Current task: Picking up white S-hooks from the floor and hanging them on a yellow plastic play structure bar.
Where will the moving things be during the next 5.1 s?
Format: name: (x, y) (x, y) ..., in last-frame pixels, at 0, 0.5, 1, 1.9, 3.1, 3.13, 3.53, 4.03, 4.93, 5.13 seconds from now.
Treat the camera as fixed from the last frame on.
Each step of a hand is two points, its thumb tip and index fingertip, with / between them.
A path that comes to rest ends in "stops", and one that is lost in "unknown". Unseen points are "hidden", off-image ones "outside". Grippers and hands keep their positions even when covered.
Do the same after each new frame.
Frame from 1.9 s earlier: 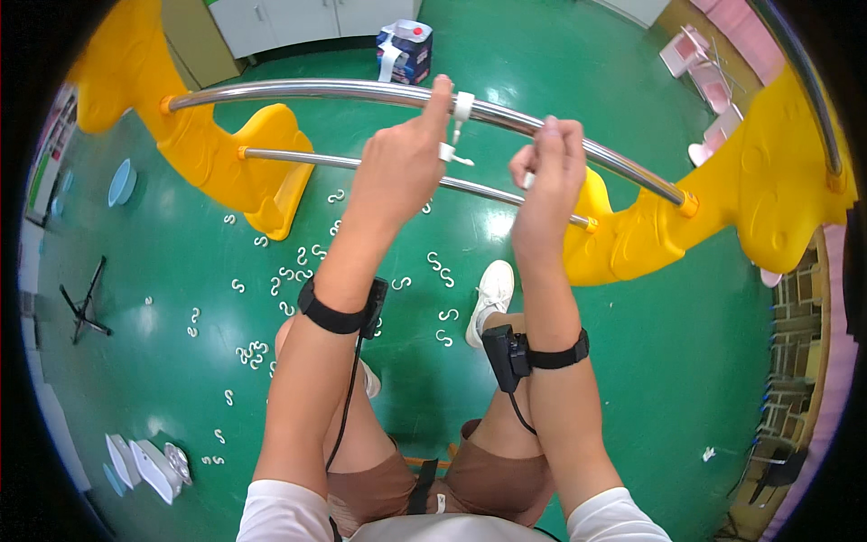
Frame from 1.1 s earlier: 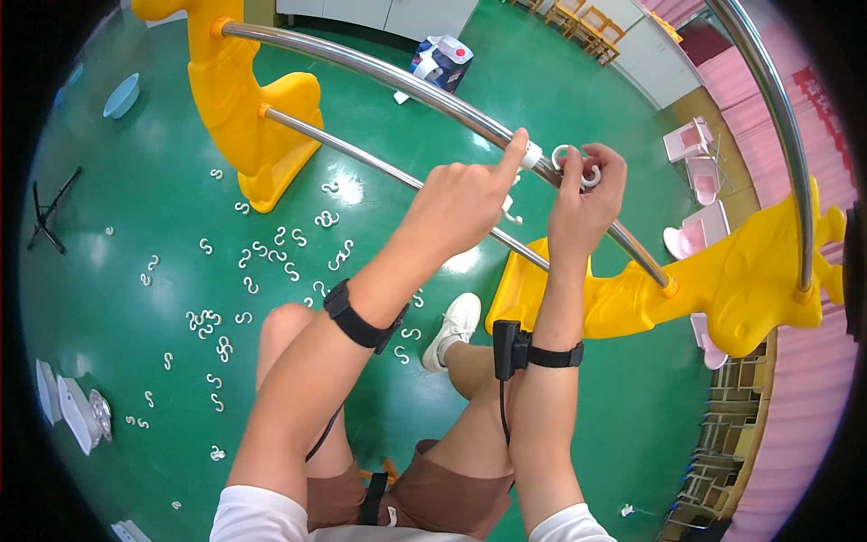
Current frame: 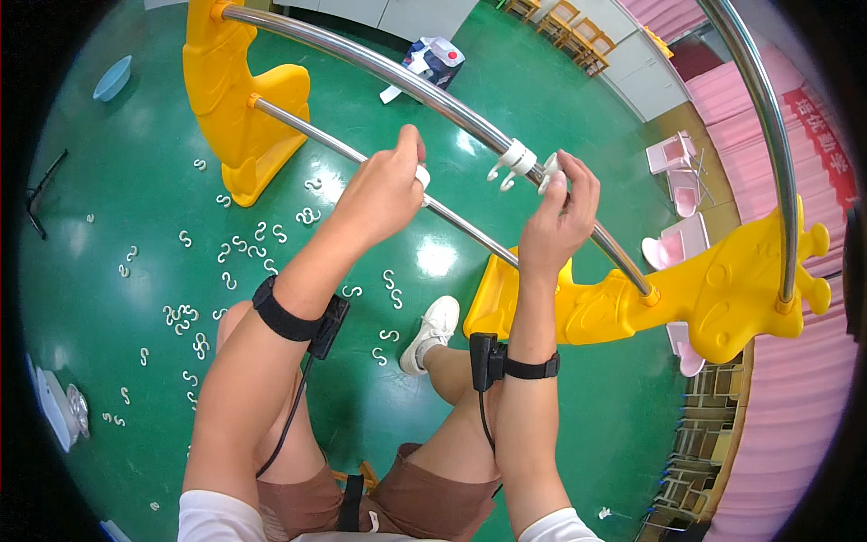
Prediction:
white S-hook: (549, 171) (549, 176) (540, 180) (534, 176) stops
white S-hook: (423, 179) (403, 188) (400, 182) (395, 186) (429, 218) (433, 216) (537, 207) (553, 180) stops
left hand: (414, 170)/(412, 151) (393, 175)/(393, 158) (385, 169)/(387, 151) (382, 172)/(384, 156) (436, 199)/(423, 187) (436, 199)/(422, 186) (423, 196)/(415, 177) (420, 197)/(418, 182) (400, 193)/(398, 176) (389, 189)/(385, 174)
right hand: (553, 173)/(561, 154) (546, 176)/(559, 157) (539, 184)/(553, 164) (530, 182)/(547, 156) (422, 233)/(428, 225) (429, 230)/(435, 223) (526, 209)/(557, 182) (539, 183)/(566, 156) (563, 178)/(570, 162) (558, 178)/(566, 162)

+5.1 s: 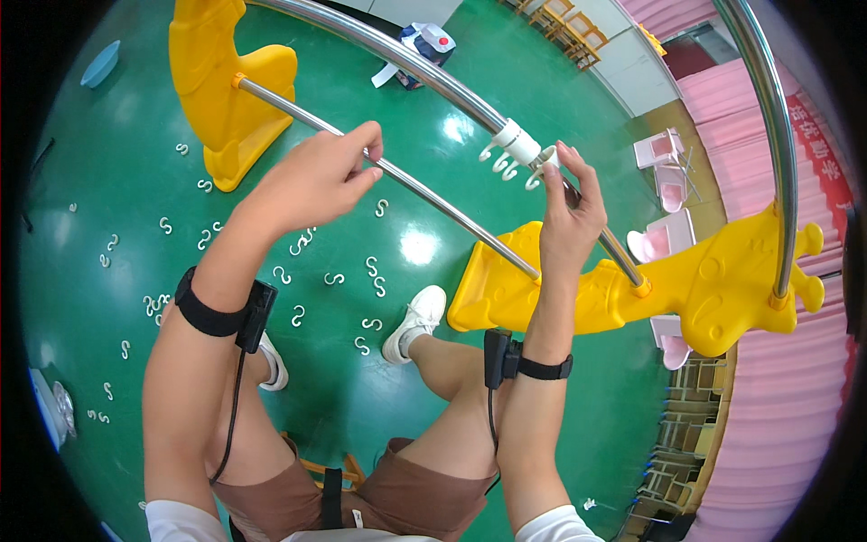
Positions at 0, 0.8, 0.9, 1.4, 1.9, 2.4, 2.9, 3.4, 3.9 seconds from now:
left hand: (373, 170)/(370, 153) (362, 166)/(356, 154) (367, 166)/(360, 155) (365, 160)/(357, 150) (348, 168)/(341, 158) (299, 269)/(294, 260) (292, 334)/(301, 317) (293, 344)/(301, 323) (293, 343)/(290, 323)
right hand: (551, 163)/(560, 147) (537, 163)/(548, 151) (534, 166)/(545, 153) (530, 166)/(546, 147) (529, 161)/(543, 142) (467, 234)/(478, 207) (360, 365)/(355, 360) (371, 378)/(369, 364) (357, 370)/(365, 362)

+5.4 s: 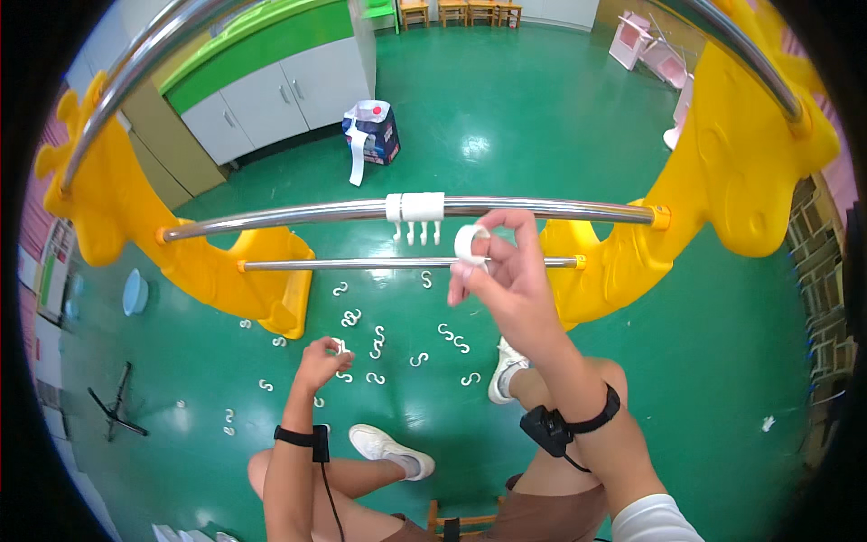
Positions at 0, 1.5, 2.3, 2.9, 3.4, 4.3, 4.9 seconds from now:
white S-hook: (470, 252) (449, 212) stops
white S-hook: (339, 347) (319, 329) (328, 329) (344, 332) (366, 331) (465, 200) (461, 206)
white S-hook: (340, 350) (325, 308) (338, 311) (354, 318) (361, 333) (340, 274) (360, 201)
left hand: (348, 351)/(339, 350) (310, 325)/(320, 317) (315, 315)/(331, 312) (330, 313)/(351, 316) (354, 312)/(377, 307) (335, 275)/(338, 262) (362, 200)/(357, 182)
right hand: (456, 265)/(477, 221) (449, 213)/(456, 199) (444, 209)/(455, 194) (453, 216)/(453, 194) (368, 348)/(343, 313) (462, 188)/(475, 178) (456, 200)/(466, 187)

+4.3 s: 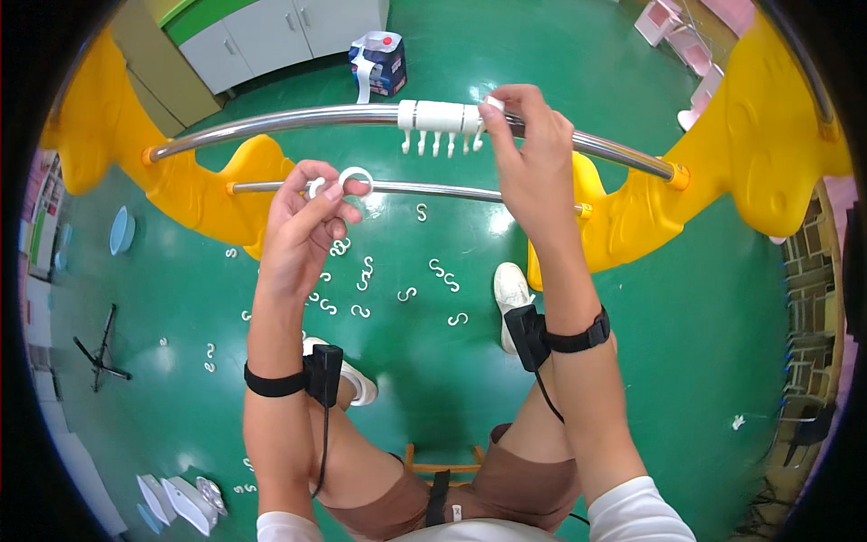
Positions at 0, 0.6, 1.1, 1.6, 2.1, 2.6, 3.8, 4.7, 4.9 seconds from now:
white S-hook: (488, 118) (476, 124) (478, 124) (471, 120) (470, 120) (470, 119) (475, 125) hidden hidden
white S-hook: (341, 183) (361, 111) (357, 103) (368, 107) (364, 115) (375, 117) (376, 120) hidden hidden
left hand: (335, 184)/(340, 171) (374, 106)/(370, 90) (367, 111)/(362, 87) (386, 100)/(377, 85) (379, 99)/(386, 84) (389, 119)/(398, 101) (387, 159)/(394, 94) (383, 173)/(387, 92) (386, 170)/(391, 89)
right hand: (487, 103)/(501, 97) (478, 115)/(490, 104) (484, 126)/(494, 110) (480, 126)/(491, 111) (482, 126)/(493, 111) (481, 125)/(491, 109) (480, 135)/(487, 112) (484, 136)/(490, 110) (487, 127)/(494, 106)

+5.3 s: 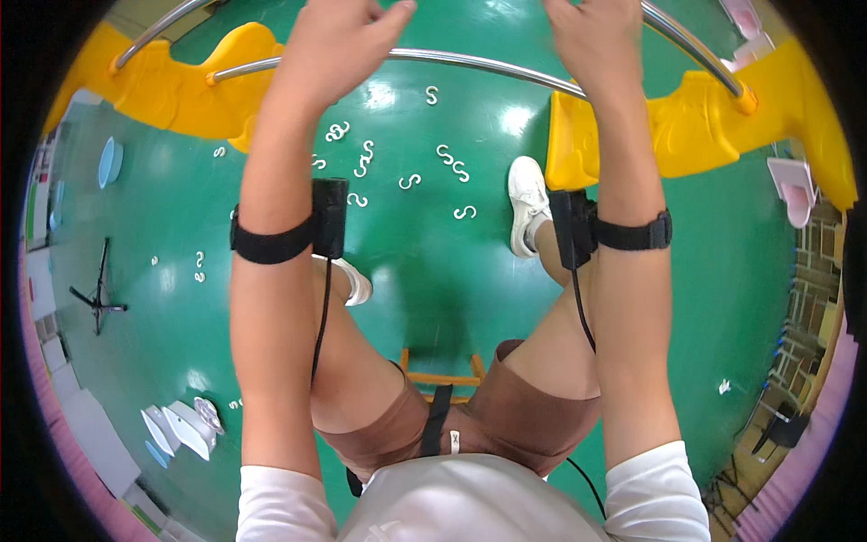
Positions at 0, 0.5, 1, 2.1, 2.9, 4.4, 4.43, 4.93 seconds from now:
white S-hook: (356, 199) (356, 199) (356, 199) (354, 200) hidden (247, 112) (243, 104) outside
white S-hook: (409, 182) (409, 182) (409, 182) (409, 182) (409, 182) (236, 111) (229, 102) hidden
white S-hook: (465, 213) (465, 213) (465, 213) (473, 204) hidden (569, 121) (569, 114) outside
white S-hook: (461, 171) (461, 171) (461, 171) (461, 171) (468, 179) (550, 135) (552, 129) outside
left hand: (398, 7)/outside (283, 9)/outside (323, 196)/(325, 192) (361, 214)/(361, 203) (391, 195)/(402, 176) (260, 109)/(255, 119) (254, 101)/(250, 111) outside
right hand: outside outside (548, 148)/(528, 125) (475, 219)/(473, 208) (471, 193)/(476, 180) (554, 130)/(558, 108) (554, 123)/(557, 99) outside

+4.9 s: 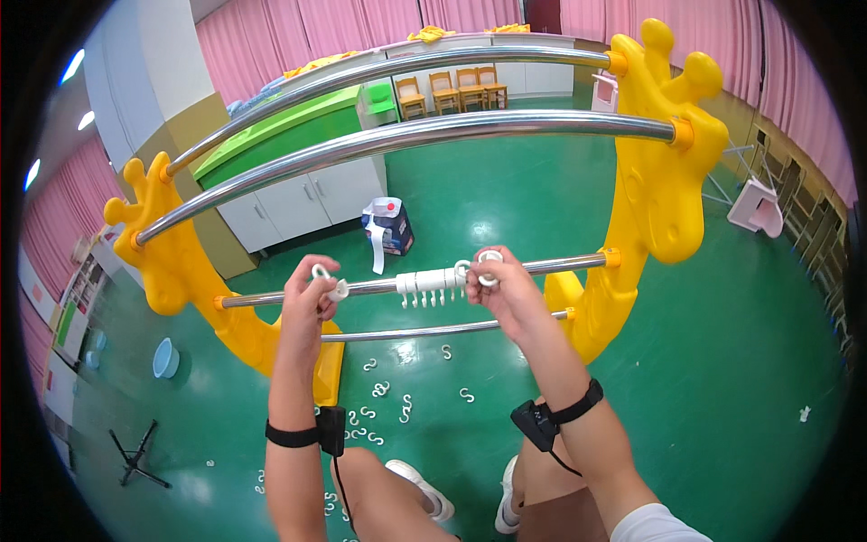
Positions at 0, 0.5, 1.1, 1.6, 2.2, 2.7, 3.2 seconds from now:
white S-hook: (337, 289) (371, 268) (374, 276) (379, 275) (379, 274) (381, 277) (372, 282)
white S-hook: (321, 276) (357, 261) hidden hidden hidden hidden hidden
white S-hook: (489, 266) (498, 281) (492, 283) (492, 280) (493, 280) (493, 281) (486, 280)
white S-hook: (466, 272) (482, 285) (492, 275) (493, 282) (492, 283) stops
left hand: (329, 278)/(331, 271) (361, 250)/(357, 259) (366, 259)/(356, 285) (373, 259)/(358, 284) (378, 277)/(365, 290) (380, 292)/(370, 299) (375, 292)/(365, 295)
right hand: (474, 261)/(479, 253) (486, 276)/(485, 269) (480, 279)/(485, 268) stops

